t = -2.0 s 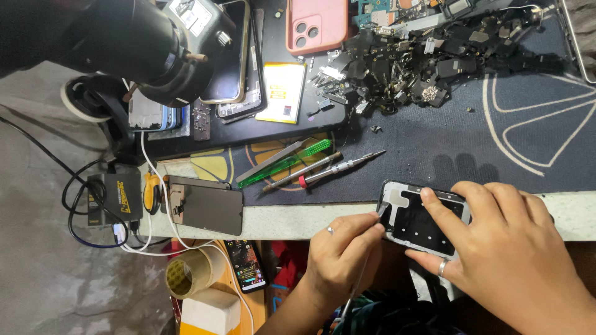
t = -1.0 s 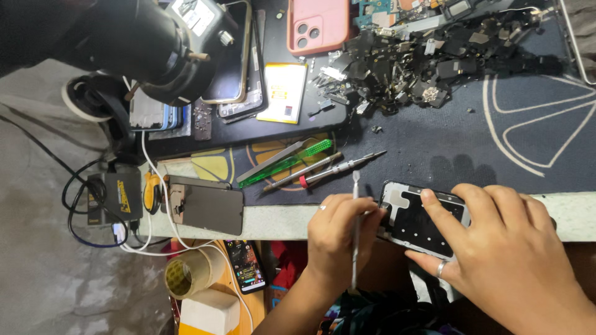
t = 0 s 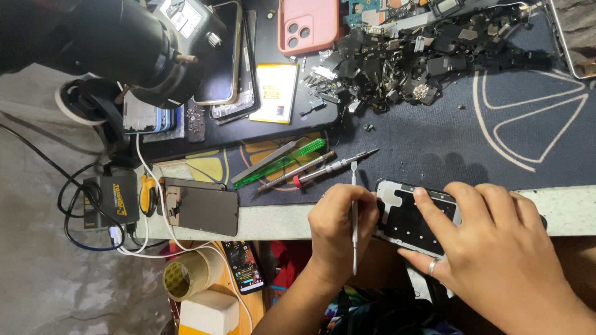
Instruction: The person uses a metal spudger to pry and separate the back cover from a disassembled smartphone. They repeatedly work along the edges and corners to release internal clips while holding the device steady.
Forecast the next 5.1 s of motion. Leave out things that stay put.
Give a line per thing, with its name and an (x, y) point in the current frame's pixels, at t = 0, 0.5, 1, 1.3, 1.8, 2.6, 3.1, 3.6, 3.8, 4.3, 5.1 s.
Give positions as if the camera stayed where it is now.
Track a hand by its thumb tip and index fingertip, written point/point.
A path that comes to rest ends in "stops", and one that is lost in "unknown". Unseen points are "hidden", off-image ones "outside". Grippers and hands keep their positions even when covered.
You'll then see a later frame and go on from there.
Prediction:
metal spudger: (355, 219) (344, 221) (342, 211) (344, 206) (338, 249) (352, 248) (360, 237) (353, 240) (353, 240) (344, 229) (355, 242)
left hand: (372, 201)/(365, 197) (365, 203)/(358, 201) (359, 189)/(357, 186) (358, 187)/(359, 171) (357, 219)/(355, 210) (372, 215)/(363, 217) (379, 206)/(371, 213) (375, 210)/(366, 215) (375, 210)/(366, 215) (367, 201)/(358, 204) (377, 209)/(368, 216)

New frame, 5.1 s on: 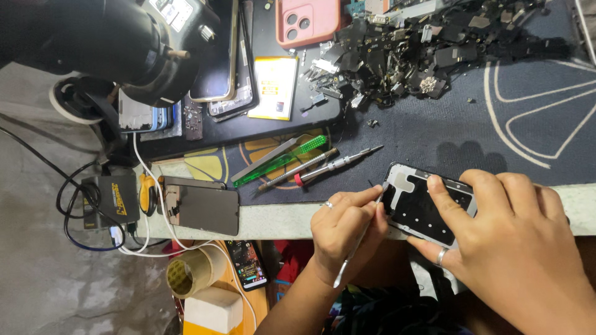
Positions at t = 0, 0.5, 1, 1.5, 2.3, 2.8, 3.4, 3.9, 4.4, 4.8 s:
metal spudger: (359, 237) (356, 237) (361, 237) (365, 235) (362, 238) (370, 237) (367, 237) (368, 236) (371, 234) (376, 229)
left hand: (382, 203)/(373, 211) (377, 202)/(369, 212) (384, 202)/(374, 212) (383, 199)/(377, 208) (384, 201)/(372, 212) (388, 197)/(380, 209) (387, 202)/(379, 211) (386, 200)/(376, 210) (389, 196)/(378, 209) (391, 192)/(380, 204)

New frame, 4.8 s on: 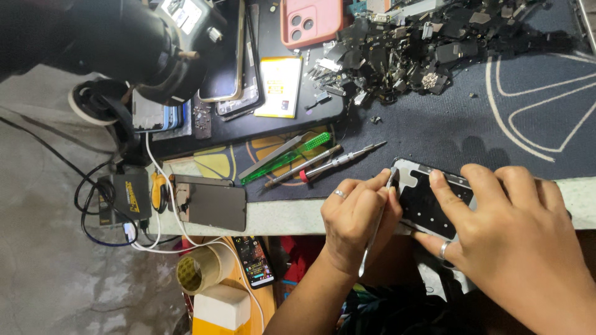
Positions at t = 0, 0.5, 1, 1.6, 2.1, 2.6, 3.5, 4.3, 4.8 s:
metal spudger: (377, 222) (368, 234) (370, 227) (373, 223) (374, 220) (376, 221) (366, 225) (370, 223) (371, 220)

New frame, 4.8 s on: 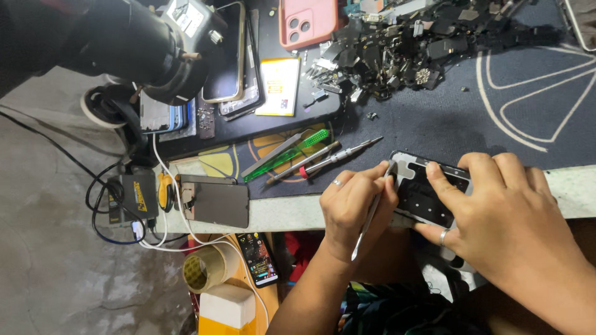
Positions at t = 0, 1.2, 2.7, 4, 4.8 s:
disassembled smartphone frame: (433, 195) (432, 193) (440, 196) (447, 197) (448, 199)
metal spudger: (372, 211) (368, 204) (388, 196) (401, 215) (350, 270)
left hand: (390, 175)/(381, 185) (390, 171)/(381, 179) (396, 158)/(391, 158) (402, 164)/(394, 168) (377, 209)/(357, 220)
right hand: (432, 233)/(436, 171) (432, 233)/(436, 171) (440, 235)/(439, 173) (445, 237)/(440, 171) (453, 236)/(436, 170)

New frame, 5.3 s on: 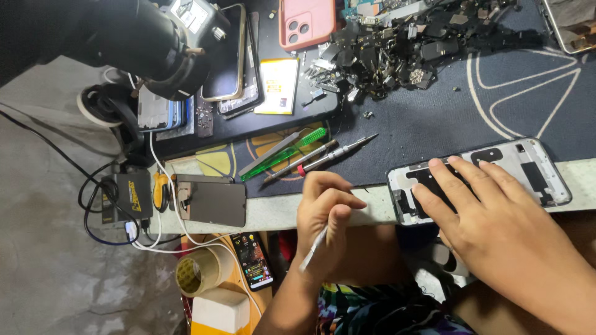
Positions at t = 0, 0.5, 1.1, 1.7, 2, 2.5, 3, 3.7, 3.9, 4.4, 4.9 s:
metal spudger: (321, 237) (347, 223) (373, 231) (377, 227) (376, 231) (377, 229) (371, 225) (375, 229) (379, 231) (373, 224) (371, 226)
left hand: (347, 206)/(360, 204) (370, 199)/(372, 191) (388, 196)/(381, 195) stops
right hand: (442, 230)/(426, 179) (446, 227)/(418, 185) (446, 229)/(416, 186) (448, 229)/(418, 186) (447, 227)/(419, 188) (449, 225)/(419, 187) (458, 231)/(418, 191) (452, 226)/(419, 187) stops

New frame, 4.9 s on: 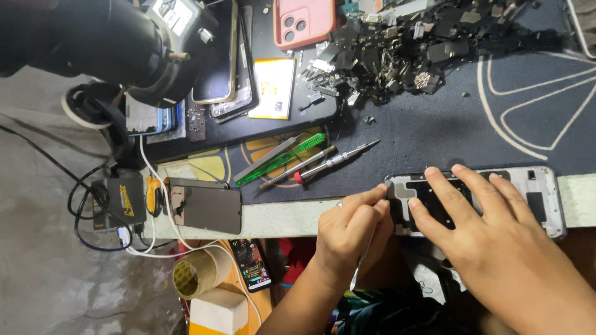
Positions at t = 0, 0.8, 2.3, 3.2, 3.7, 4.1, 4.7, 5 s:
disassembled smartphone frame: (470, 202) (472, 200) (428, 205) (428, 205) (428, 205) (428, 205) (431, 205) (442, 195)
metal spudger: (368, 238) (361, 213) (311, 196) (226, 240) (228, 270) (229, 272) (331, 230) (334, 227)
silver screwdriver with red cap: (337, 159) (337, 159) (337, 159) (306, 174) (296, 191) (309, 183) stops
left hand: (388, 203)/(381, 206) (381, 196)/(382, 177) (336, 165)/(336, 180) (236, 227)/(244, 240) (248, 254)/(254, 252) (231, 258)/(275, 245) (372, 213)/(365, 204) (375, 205)/(371, 195)
right hand: (451, 235)/(420, 198) (458, 238)/(421, 198) (416, 206)/(420, 159) (371, 168)/(347, 156) (357, 173)/(345, 159) (454, 240)/(466, 174) (459, 234)/(430, 177) (453, 233)/(427, 175)

